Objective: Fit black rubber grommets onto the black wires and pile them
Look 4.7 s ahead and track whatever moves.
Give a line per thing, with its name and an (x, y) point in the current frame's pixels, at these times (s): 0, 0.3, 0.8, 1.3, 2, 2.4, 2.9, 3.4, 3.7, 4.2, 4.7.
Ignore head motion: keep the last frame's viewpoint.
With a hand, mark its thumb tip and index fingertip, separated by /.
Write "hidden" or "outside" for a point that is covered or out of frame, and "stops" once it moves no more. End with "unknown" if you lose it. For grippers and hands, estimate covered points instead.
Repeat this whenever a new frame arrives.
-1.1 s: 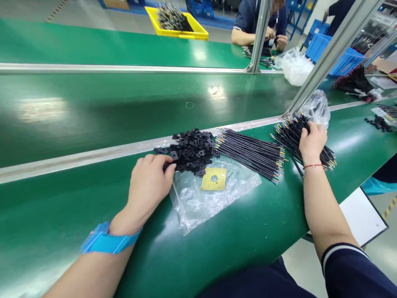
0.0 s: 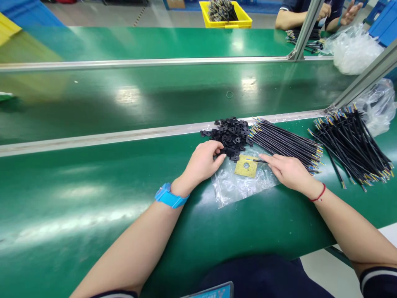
black wire: (265, 162) (258, 167) (257, 167) (256, 166) (256, 169) (264, 169) (261, 178) (259, 173) (261, 176) (355, 127) hidden
black rubber grommet: hidden (218, 154) (238, 158) (240, 161) (242, 166) (248, 167) (254, 178) (256, 173) (257, 176) hidden hidden
left hand: (223, 155)/(223, 151) (222, 153)/(223, 154) (237, 161)/(241, 156) (242, 166)/(243, 159) (244, 170)/(247, 165) (249, 168)/(245, 164) (251, 180)/(252, 178) (256, 177)/(253, 173) (254, 180)/(256, 176) (216, 149)/(215, 143) (218, 148)/(222, 138)
right hand: (270, 166)/(260, 158) (270, 168)/(258, 164) (268, 172)/(259, 168) (265, 171)/(256, 166) (266, 172)/(257, 170) (263, 171)/(258, 169) (261, 180)/(261, 186) (262, 176)/(259, 176) (260, 178)/(261, 187) (355, 125)/(351, 119) (272, 152)/(271, 148)

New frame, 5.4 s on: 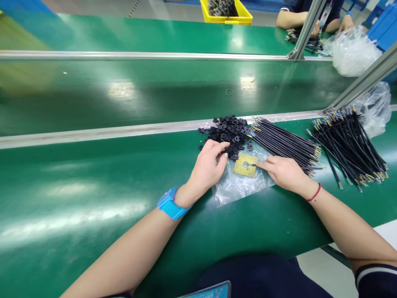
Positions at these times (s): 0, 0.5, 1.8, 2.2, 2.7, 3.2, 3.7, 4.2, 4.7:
black wire: (258, 166) (262, 161) (259, 178) (259, 172) (345, 123) hidden hidden hidden hidden
black rubber grommet: (220, 155) (241, 159) (255, 178) (255, 170) hidden hidden hidden hidden hidden
left hand: (226, 155)/(232, 147) (243, 162)/(243, 156) (252, 180)/(254, 180) (254, 176)/(252, 174) (216, 142)/(217, 136) (225, 155)/(226, 153) (226, 155)/(228, 154) (226, 153)/(231, 150) (224, 152)/(230, 148)
right hand: (267, 168)/(256, 164) (266, 165)/(258, 163) (257, 179)/(262, 189) (260, 176)/(258, 178) (339, 125)/(338, 121) (283, 145)/(281, 139) (279, 152)/(276, 144) (275, 150)/(276, 150) (269, 168)/(258, 165)

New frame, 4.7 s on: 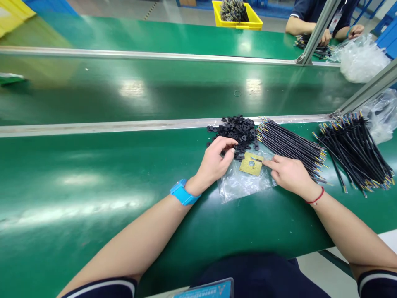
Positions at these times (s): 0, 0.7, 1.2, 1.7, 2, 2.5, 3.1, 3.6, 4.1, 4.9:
black wire: (263, 162) (281, 159) (266, 162) (267, 168) (268, 166) (264, 174) (263, 178) (266, 178) (360, 136) hidden
black rubber grommet: (225, 153) (246, 154) (248, 157) (253, 165) (257, 163) (257, 170) (259, 178) (262, 177) hidden hidden
left hand: (232, 149)/(237, 146) (247, 155)/(247, 152) (251, 157)/(249, 154) (255, 166)/(252, 161) (259, 168)/(254, 161) (256, 174)/(257, 170) (259, 182)/(260, 178) (261, 181)/(264, 174) (234, 157)/(237, 153) (236, 154)/(239, 153)
right hand: (274, 168)/(264, 164) (275, 161)/(269, 158) (272, 167)/(269, 166) (269, 169)/(265, 168) (270, 167)/(268, 168) (266, 178)/(266, 182) (261, 181)/(267, 192) (264, 179)/(267, 191) (358, 133)/(362, 127) (279, 166)/(267, 159)

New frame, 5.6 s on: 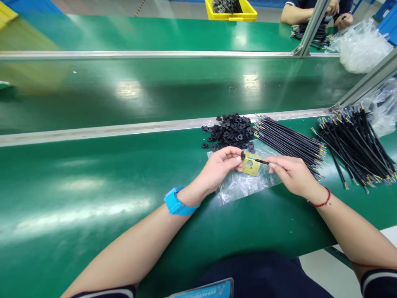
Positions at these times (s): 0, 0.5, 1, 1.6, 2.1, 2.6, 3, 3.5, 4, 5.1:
black wire: (267, 163) (263, 167) (262, 168) (262, 169) (275, 159) (357, 126) hidden hidden hidden hidden
black rubber grommet: (243, 155) (244, 159) (250, 166) (258, 168) (270, 158) hidden hidden hidden hidden hidden
black wire: hidden hidden hidden hidden hidden hidden hidden (268, 155) (264, 163) (260, 162)
black rubber grommet: hidden hidden hidden hidden hidden hidden hidden (235, 151) (238, 155) (242, 156)
left hand: (245, 159)/(242, 156) (246, 162)/(243, 158) (251, 171)/(248, 167) (254, 176)/(257, 169) (250, 169)/(251, 157) (230, 157)/(230, 153) (231, 155)/(232, 153) (237, 154)/(236, 150) (238, 158)/(244, 153) (242, 161)/(247, 155)
right hand: (274, 164)/(261, 162) (269, 169)/(258, 166) (263, 173)/(259, 170) (262, 173)/(262, 178) (280, 158)/(278, 160) (348, 126)/(346, 119) (276, 148)/(277, 144) (282, 161)/(267, 153) (273, 165)/(267, 164) (268, 167)/(260, 162)

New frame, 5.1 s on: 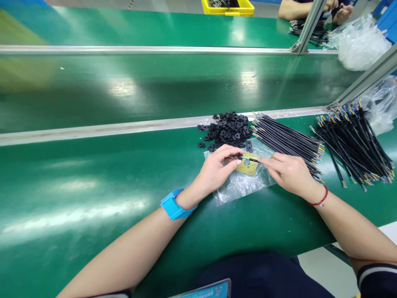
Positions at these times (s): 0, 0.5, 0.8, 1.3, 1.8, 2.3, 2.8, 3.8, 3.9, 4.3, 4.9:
black wire: (258, 161) (261, 163) (261, 164) (259, 165) (258, 174) (258, 169) (306, 133) hidden hidden hidden hidden
black rubber grommet: (239, 156) (241, 159) (242, 161) (247, 163) (253, 174) (255, 168) (302, 131) hidden hidden hidden hidden
black wire: hidden hidden hidden hidden hidden hidden hidden hidden (282, 152) (260, 163) (258, 163)
black rubber grommet: hidden hidden hidden hidden hidden hidden hidden hidden hidden (224, 161) (238, 157)
left hand: (240, 161)/(245, 154) (241, 163)/(247, 156) (241, 164)/(248, 158) (250, 166)/(245, 162) (250, 176)/(255, 174) (254, 173)/(250, 170) (234, 157)/(236, 152) (225, 158)/(229, 156) (229, 161)/(232, 162) (223, 162)/(228, 165) (239, 159)/(240, 155)
right hand: (267, 166)/(258, 161) (268, 165)/(258, 161) (268, 165)/(258, 164) (263, 168)/(258, 165) (257, 176)/(262, 185) (261, 173)/(258, 171) (309, 140)/(305, 138) (278, 150)/(277, 150) (278, 151)/(276, 151) (269, 166)/(262, 165) (266, 167)/(256, 164)

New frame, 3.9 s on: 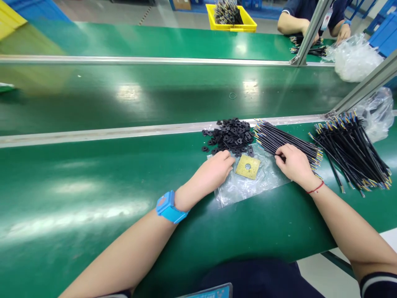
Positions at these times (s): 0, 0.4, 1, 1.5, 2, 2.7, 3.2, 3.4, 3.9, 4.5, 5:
black wire: (282, 157) (261, 167) (259, 167) (261, 168) (263, 167) (258, 171) (263, 172) (259, 176) (260, 178) (288, 150) (365, 132)
black rubber grommet: hidden (227, 165) (240, 161) (242, 164) (243, 165) (244, 170) (248, 168) (250, 174) (255, 178) (283, 148) hidden
left hand: (231, 165)/(233, 166) (225, 166)/(230, 169) (241, 163)/(242, 159) (246, 167)/(244, 163) (246, 166)/(244, 165) (249, 166)/(245, 170) (252, 171)/(245, 167) (252, 179)/(247, 174) (254, 183)/(256, 179) (241, 163)/(241, 152) (225, 152)/(225, 149)
right hand: (278, 156)/(276, 156) (269, 171)/(262, 169) (267, 172)/(257, 168) (267, 171)/(259, 169) (269, 170)/(259, 167) (267, 176)/(258, 173) (263, 174)/(259, 174) (262, 178)/(261, 184) (260, 180)/(259, 185) (294, 152)/(290, 154) (354, 131)/(356, 124)

